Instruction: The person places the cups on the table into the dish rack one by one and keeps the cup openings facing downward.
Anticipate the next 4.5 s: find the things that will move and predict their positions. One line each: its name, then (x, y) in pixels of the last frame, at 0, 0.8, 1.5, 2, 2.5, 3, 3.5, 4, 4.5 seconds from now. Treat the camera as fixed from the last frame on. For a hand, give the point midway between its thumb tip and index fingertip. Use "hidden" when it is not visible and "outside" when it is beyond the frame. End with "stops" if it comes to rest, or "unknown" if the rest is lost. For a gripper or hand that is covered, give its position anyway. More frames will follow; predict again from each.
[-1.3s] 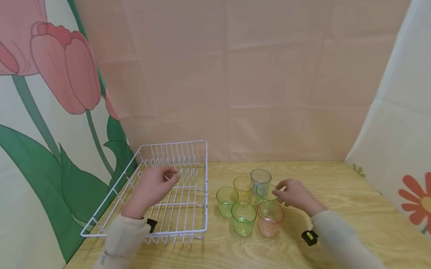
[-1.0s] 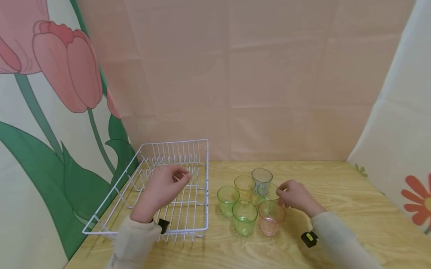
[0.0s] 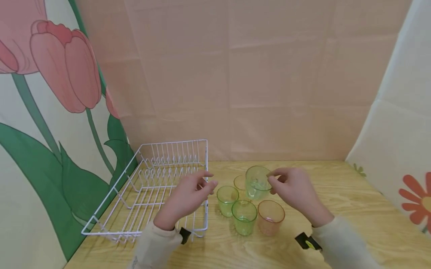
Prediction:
translucent green cup: (258, 182) (241, 196) (244, 201) (243, 201) (241, 196) (239, 197) (238, 198) (232, 204) (229, 206)
left hand: (228, 179) (244, 191) (248, 189) (250, 191) (244, 186) (245, 191) (244, 192) (244, 194) (242, 201)
right hand: (280, 178) (260, 189) (262, 180) (258, 184) (256, 184) (255, 188) (252, 193) (246, 203) (243, 206)

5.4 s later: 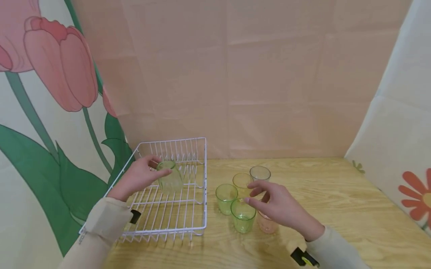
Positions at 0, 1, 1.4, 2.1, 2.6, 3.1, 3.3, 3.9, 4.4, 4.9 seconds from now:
translucent green cup: (169, 176) (146, 180) (144, 183) stops
translucent pink cup: (268, 222) (268, 222) (268, 222) (268, 222) (268, 222) (267, 212) (266, 211) (264, 194) (251, 196) (242, 200)
left hand: (178, 167) (152, 179) (152, 181) (153, 182) (153, 182) (151, 176) (153, 171) (194, 167) (238, 178) (247, 185)
right hand: (256, 194) (259, 195) (259, 197) (271, 189) (283, 204) (285, 205) (286, 204) (287, 189) (274, 188) (265, 190)

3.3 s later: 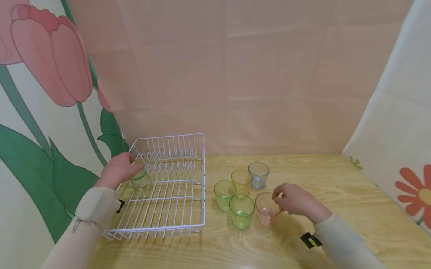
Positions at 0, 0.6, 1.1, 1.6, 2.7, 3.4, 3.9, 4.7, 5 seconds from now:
translucent pink cup: (267, 209) (266, 191) (253, 192) (243, 197) (248, 204) (247, 202) (243, 199) stops
left hand: (151, 168) (192, 164) (237, 175) (246, 182) (249, 196) (254, 197) (249, 186) (247, 187) (250, 189)
right hand: (284, 200) (286, 186) (273, 184) (264, 187) (265, 178) (261, 183) (259, 184) (258, 186) (258, 187)

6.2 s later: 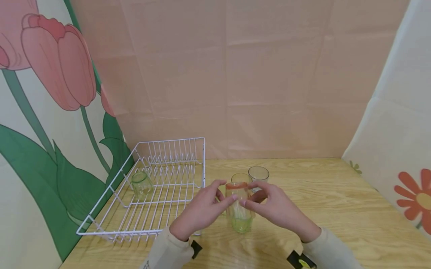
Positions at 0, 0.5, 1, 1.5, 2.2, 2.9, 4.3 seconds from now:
translucent pink cup: (239, 200) (236, 201) (236, 202) (237, 202) (235, 202) (212, 193) (163, 180)
left hand: (244, 188) (245, 192) (245, 194) (248, 197) (249, 201) (226, 192) (172, 176)
right hand: (254, 194) (251, 197) (249, 198) (247, 202) (246, 205) (251, 204) (251, 205)

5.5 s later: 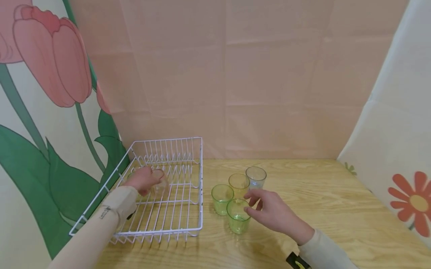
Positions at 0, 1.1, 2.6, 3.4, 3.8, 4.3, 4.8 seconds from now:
translucent green cup: (238, 216) (238, 216) (239, 210) (234, 205) (234, 206) (238, 206) (237, 208)
left hand: (171, 177) (169, 179) (204, 174) (239, 194) (239, 198) (241, 199) (241, 202)
right hand: (255, 205) (256, 208) (260, 199) (255, 198) (254, 197) (256, 188) (255, 191)

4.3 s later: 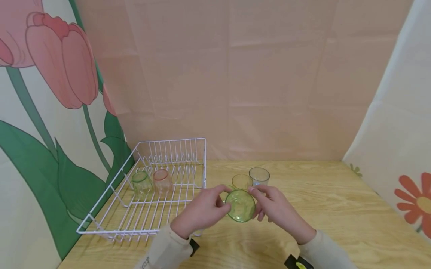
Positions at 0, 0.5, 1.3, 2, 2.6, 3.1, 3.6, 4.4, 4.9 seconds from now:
right hand: (259, 188) (258, 191) (255, 193) (256, 192) (254, 195) (254, 198) (253, 198) (252, 200) (250, 203)

